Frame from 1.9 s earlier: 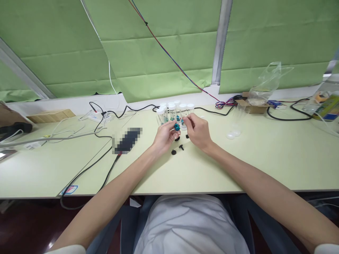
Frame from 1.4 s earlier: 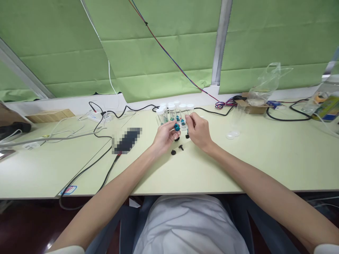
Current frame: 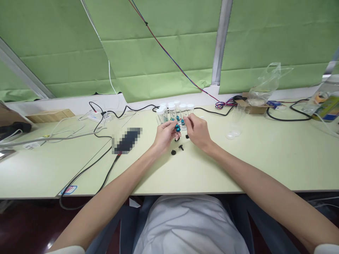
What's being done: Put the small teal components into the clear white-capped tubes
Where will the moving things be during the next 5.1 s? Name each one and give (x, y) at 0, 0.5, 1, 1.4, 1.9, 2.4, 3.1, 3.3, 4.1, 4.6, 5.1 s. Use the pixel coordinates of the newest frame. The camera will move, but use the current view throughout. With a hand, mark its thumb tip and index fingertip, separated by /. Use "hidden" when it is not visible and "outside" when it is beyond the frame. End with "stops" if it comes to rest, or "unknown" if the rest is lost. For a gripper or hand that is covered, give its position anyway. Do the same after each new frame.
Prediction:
left hand: (179, 121)/(179, 126) (180, 120)/(179, 127) (180, 120)/(179, 128) (179, 120)/(178, 128) (179, 120)/(178, 128) (179, 120)/(178, 128) (179, 120)/(178, 129) (180, 119)/(178, 129) (182, 121)/(180, 128) (184, 122)/(183, 126) (187, 125)/(186, 126)

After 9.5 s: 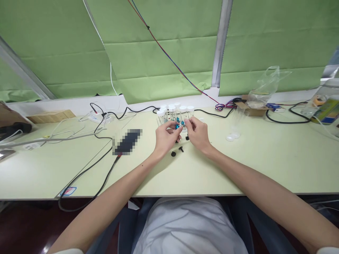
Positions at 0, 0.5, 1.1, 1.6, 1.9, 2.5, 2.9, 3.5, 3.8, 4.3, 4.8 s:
left hand: (185, 126)/(180, 127) (185, 126)/(180, 127) (185, 127)/(181, 127) (185, 130)/(185, 129) (185, 130)/(183, 129) (185, 127)/(182, 128) (187, 129)/(184, 129) (188, 130)/(186, 131) stops
right hand: (186, 120)/(191, 129) (185, 120)/(190, 129) (185, 120)/(191, 129) (180, 123)/(184, 132) (181, 123)/(185, 132) (186, 120)/(190, 128) (185, 121)/(190, 129) (182, 123)/(187, 129) (196, 128)/(205, 131) (243, 158)/(245, 158) (242, 158)/(243, 161)

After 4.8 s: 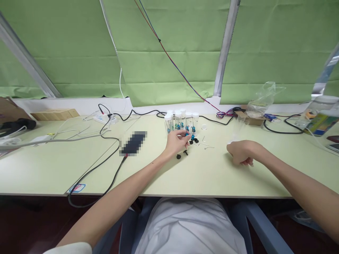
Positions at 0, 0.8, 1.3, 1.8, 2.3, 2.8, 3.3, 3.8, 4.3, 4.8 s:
small teal component with thin wire: (187, 134) (186, 134) (189, 138) (189, 140) (189, 141) (189, 139) (192, 137) stops
right hand: (242, 163)/(243, 165) (197, 132)/(197, 138) (191, 136)/(196, 143) (192, 139)/(198, 143) (193, 140)/(197, 145) (191, 136)/(198, 142) (192, 131)/(193, 133) (193, 132)/(196, 137) (249, 158)/(261, 164) (239, 155)/(237, 160)

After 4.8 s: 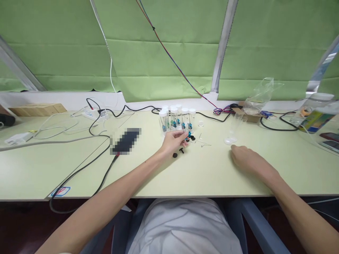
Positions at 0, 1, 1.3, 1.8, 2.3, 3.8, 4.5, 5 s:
right hand: (235, 153)/(234, 157) (187, 131)/(192, 137) (187, 132)/(191, 138) (185, 132)/(190, 137) (187, 126)/(190, 131) (192, 122)/(193, 127) (188, 124)/(191, 130) (188, 125)/(191, 131)

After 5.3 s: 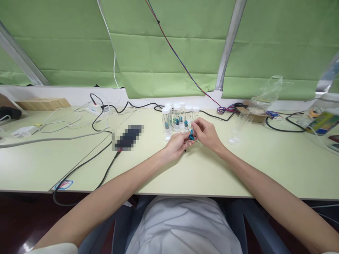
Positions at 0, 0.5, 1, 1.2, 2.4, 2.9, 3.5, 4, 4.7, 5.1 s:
left hand: (191, 132)/(193, 134) (188, 131)/(191, 132) (187, 129)/(191, 132) (188, 129)/(192, 133) (187, 128)/(191, 133) stops

